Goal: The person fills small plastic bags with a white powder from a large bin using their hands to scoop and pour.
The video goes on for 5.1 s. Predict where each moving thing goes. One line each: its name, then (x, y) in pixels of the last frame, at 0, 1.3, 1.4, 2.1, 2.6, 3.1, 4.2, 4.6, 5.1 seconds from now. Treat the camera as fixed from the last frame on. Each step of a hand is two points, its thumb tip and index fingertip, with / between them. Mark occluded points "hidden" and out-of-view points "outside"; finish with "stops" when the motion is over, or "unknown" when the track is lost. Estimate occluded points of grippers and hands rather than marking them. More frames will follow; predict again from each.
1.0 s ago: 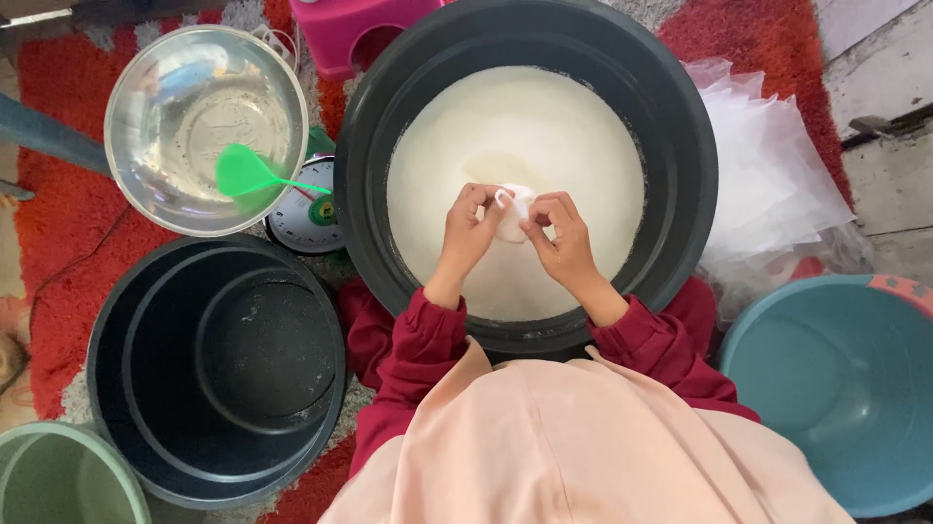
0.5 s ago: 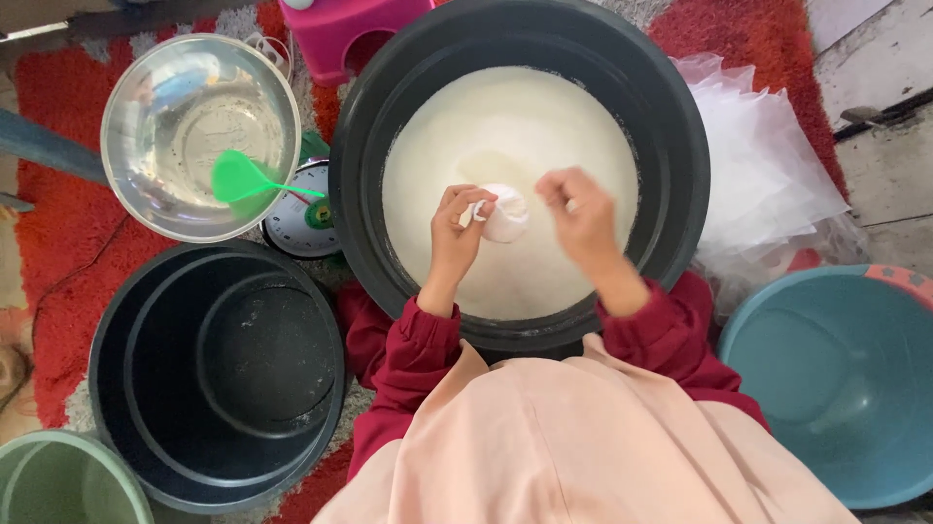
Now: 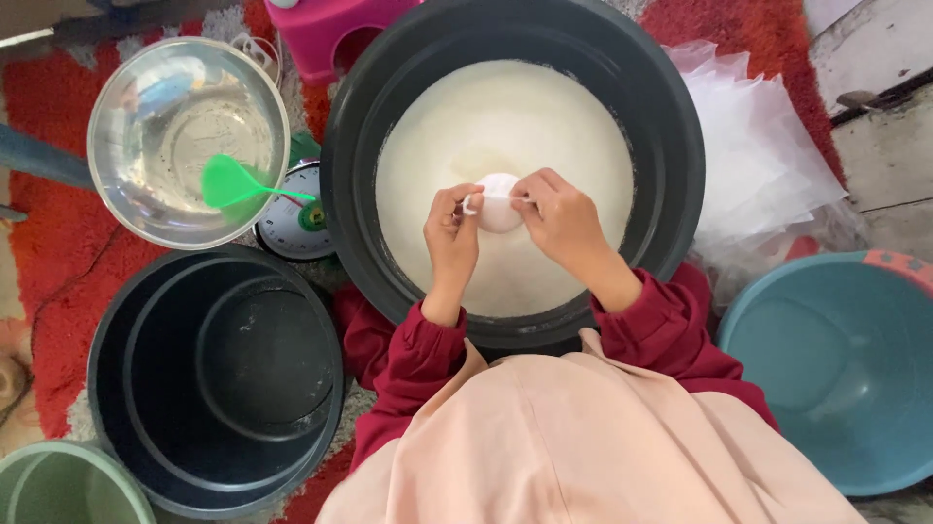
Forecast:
small plastic bag of white powder: (499, 202) (494, 212) (490, 211) (496, 210) (500, 204) (495, 212) (493, 197) (513, 189) (504, 191)
left hand: (480, 196)/(484, 189) (479, 190)/(483, 191) (476, 189)/(477, 189) (481, 200)/(482, 206) (480, 216)/(482, 228) (482, 228)/(478, 241) (466, 178)/(455, 186) (506, 229)/(501, 181) (495, 218)/(491, 211)
right hand: (516, 202)/(519, 201) (512, 191)/(514, 190) (509, 190)/(511, 190) (512, 192)/(517, 189) (530, 173)/(532, 172) (496, 182)/(493, 175) (516, 160)/(519, 158) (511, 150)/(518, 155) (517, 149)/(525, 156)

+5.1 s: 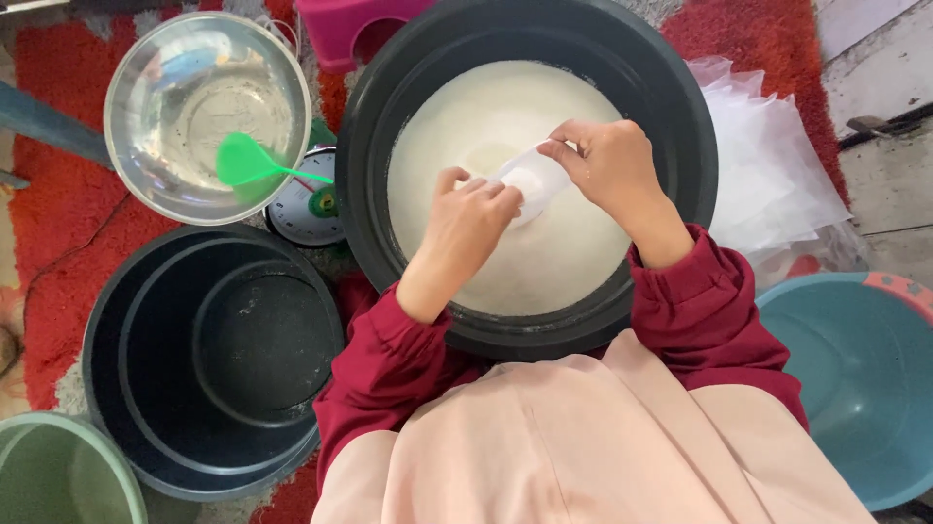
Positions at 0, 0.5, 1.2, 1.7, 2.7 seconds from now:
small plastic bag of white powder: (531, 182) (527, 179) (524, 172) (504, 173) (545, 168)
left hand: (519, 208)/(517, 200) (548, 215)/(528, 142) (447, 134)/(489, 137) (421, 169)/(452, 158) (465, 153)/(508, 141)
right hand: (547, 141)/(554, 148) (535, 143)/(539, 151) (581, 184)/(574, 155) (600, 166)/(599, 160) (561, 178)/(587, 128)

